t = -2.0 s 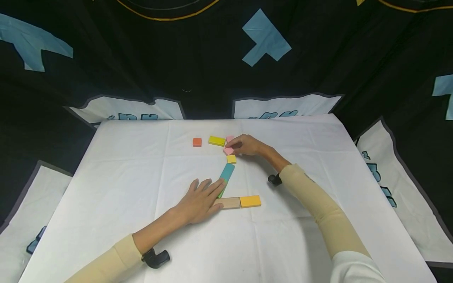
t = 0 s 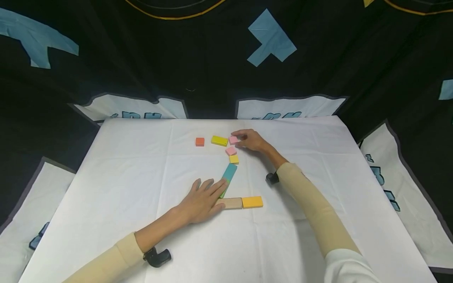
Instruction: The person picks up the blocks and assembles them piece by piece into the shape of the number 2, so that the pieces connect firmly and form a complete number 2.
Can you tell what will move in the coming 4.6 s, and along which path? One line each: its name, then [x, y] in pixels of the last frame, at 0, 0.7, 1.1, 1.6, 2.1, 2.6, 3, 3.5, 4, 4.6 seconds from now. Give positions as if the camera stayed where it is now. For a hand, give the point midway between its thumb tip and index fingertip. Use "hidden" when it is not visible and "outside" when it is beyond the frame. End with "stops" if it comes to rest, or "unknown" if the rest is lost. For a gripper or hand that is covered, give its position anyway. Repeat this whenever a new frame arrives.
pink square block: [234, 140] [232, 141] [230, 142] [228, 144] [226, 145] [226, 144] [225, 146] [228, 142] stops
right hand: [228, 140] [226, 141] [224, 143] [222, 144] [220, 145] [220, 144] [220, 145] [222, 142] stops

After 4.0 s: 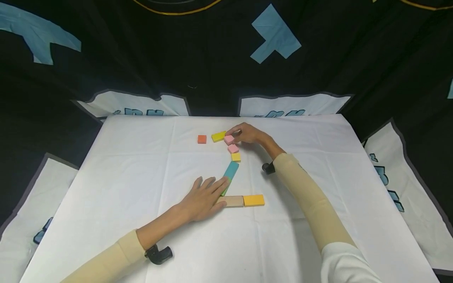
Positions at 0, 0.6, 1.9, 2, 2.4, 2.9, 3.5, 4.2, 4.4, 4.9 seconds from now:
right hand: [224, 139] [224, 140] [222, 140] [223, 140] [222, 140] [221, 141] [221, 140] [224, 139] [226, 145] [226, 150]

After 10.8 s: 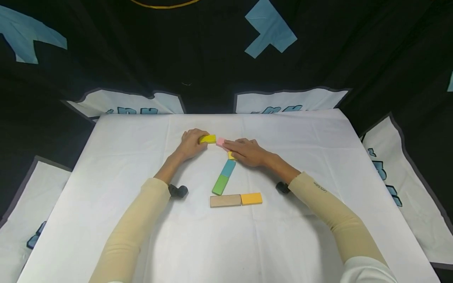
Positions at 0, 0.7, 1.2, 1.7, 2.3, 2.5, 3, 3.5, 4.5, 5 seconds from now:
left hand: [202, 139] [202, 140] [202, 140] [203, 140] [202, 140] [202, 139] [189, 137] [189, 138] unknown

